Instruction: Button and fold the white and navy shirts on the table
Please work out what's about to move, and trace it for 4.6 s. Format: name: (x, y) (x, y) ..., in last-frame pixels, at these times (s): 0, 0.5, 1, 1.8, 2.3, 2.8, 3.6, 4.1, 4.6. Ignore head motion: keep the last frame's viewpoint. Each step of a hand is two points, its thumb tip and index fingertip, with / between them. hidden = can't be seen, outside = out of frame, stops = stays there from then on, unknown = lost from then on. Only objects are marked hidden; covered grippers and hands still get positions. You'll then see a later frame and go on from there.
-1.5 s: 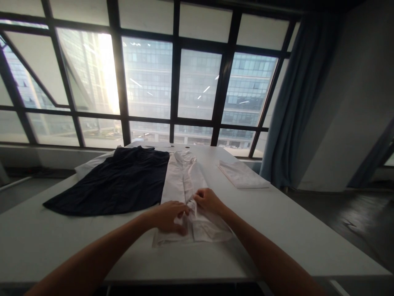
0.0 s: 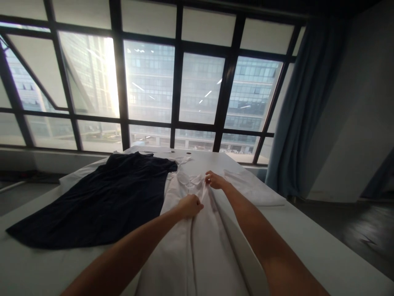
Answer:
white shirt: (193, 224) (193, 221) (194, 224) (188, 216) (191, 216) (185, 202) (185, 208) (186, 209) (197, 232)
left hand: (202, 205)/(198, 208) (203, 207)/(198, 200) (206, 227)/(202, 207) (176, 181)/(173, 176) (173, 175)/(171, 174) (175, 158)/(173, 156) (179, 254)/(185, 229) (157, 234)/(164, 228) (161, 251)/(163, 245)
right hand: (209, 182)/(205, 183) (202, 180)/(204, 176) (196, 186)/(202, 179) (196, 178)/(200, 176) (200, 175)/(202, 174) (192, 168)/(194, 164) (198, 211)/(194, 204) (222, 231)/(207, 216) (240, 227)/(233, 218)

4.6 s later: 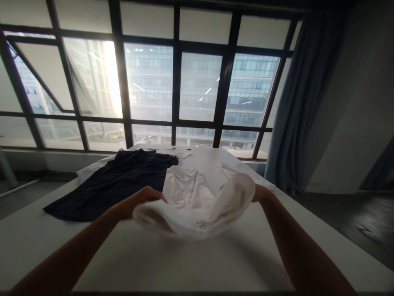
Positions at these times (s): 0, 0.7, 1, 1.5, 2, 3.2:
white shirt: (192, 201) (187, 190) (187, 188) (186, 189) (186, 189) (186, 194)
left hand: (165, 211)/(167, 211) (169, 182)/(164, 186) (165, 181)/(164, 185) (169, 197)/(165, 190) (168, 199)/(165, 194) (164, 204)/(161, 202)
right hand: (225, 197)/(221, 193) (205, 182)/(208, 186) (205, 180)/(206, 181) (213, 196)/(215, 192) (215, 200)/(213, 189) (214, 220)/(208, 205)

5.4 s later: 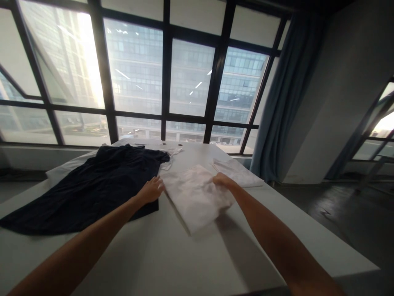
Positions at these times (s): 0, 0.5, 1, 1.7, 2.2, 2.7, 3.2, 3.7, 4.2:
white shirt: (195, 196) (222, 160) (242, 172) stops
navy short-sleeved shirt: (102, 187) (102, 187) (102, 187) (119, 194) (149, 217) (165, 221) (171, 230) (172, 223) (166, 222)
left hand: (163, 186)/(163, 181) (163, 193)/(163, 186) (164, 192)/(163, 185) (177, 183)/(171, 190) (169, 196)/(168, 196) (170, 200)/(170, 193) (166, 205)/(170, 201) (142, 182)/(141, 183) (101, 171)/(93, 178)
right hand: (212, 182)/(213, 182) (230, 139)/(230, 141) (222, 172)/(226, 172) (200, 190)/(200, 186) (191, 195)/(186, 188) (199, 194)/(197, 193) (214, 196)/(219, 201) (214, 183)/(215, 184) (218, 178)/(218, 178)

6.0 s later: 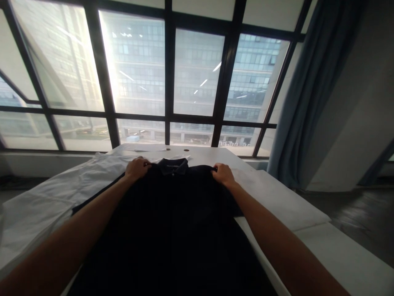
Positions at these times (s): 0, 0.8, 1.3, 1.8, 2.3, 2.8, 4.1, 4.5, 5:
navy short-sleeved shirt: (174, 224) (170, 231) (174, 230) (174, 231) (175, 232) (174, 232) (174, 227) stops
left hand: (150, 165)/(151, 164) (167, 197)/(170, 196) (174, 199)/(170, 201) (178, 194)/(177, 200) (177, 193)/(175, 201) (175, 195)/(174, 199) (176, 189)/(174, 191) (176, 185)/(173, 191) (175, 182)/(174, 190)
right hand: (211, 171)/(212, 169) (173, 200)/(176, 199) (179, 197)/(179, 198) (178, 195)/(178, 197) (177, 197)/(178, 198) (178, 196)/(179, 199) (180, 185)/(178, 188) stops

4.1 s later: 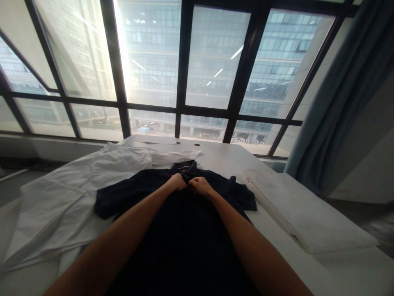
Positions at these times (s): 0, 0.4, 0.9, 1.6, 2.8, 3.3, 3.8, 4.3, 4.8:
navy short-sleeved shirt: (183, 227) (182, 228) (182, 229) (183, 230) (183, 229) (184, 235) (184, 243) (183, 233) (184, 222)
left hand: (186, 187)/(185, 188) (186, 182)/(183, 189) (186, 180)/(185, 187) (186, 181)/(186, 187) (186, 184)/(187, 184) (125, 179)/(118, 179) unknown
right hand: (190, 183)/(189, 186) (190, 182)/(190, 185) (188, 183)/(188, 185) (188, 184)/(188, 185) (188, 184)/(187, 185) (245, 197)/(244, 192) (257, 197)/(260, 188) (205, 196)/(212, 182) (199, 169)/(198, 164)

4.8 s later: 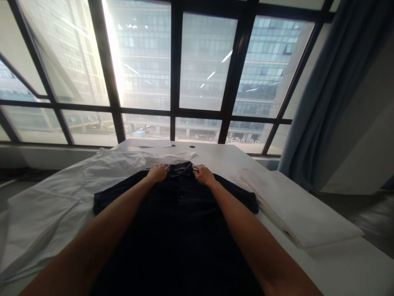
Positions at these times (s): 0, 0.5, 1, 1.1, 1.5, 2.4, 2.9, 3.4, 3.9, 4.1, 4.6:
navy short-sleeved shirt: (180, 225) (178, 230) (178, 227) (179, 227) (178, 237) (180, 259) (189, 279) (183, 294) outside outside (176, 288)
left hand: (169, 169)/(169, 165) (167, 170)/(168, 170) (170, 162)/(170, 161) (172, 163)/(171, 158) (178, 198)/(173, 188) unknown
right hand: (194, 171)/(193, 166) (196, 169)/(194, 168) (195, 164)/(193, 163) (192, 162)/(193, 160) (187, 188)/(190, 180) (250, 205)/(254, 207) (244, 202)/(247, 196) (231, 200)/(232, 181) (198, 229)/(195, 218) (206, 218)/(202, 216) (186, 206)/(192, 188)

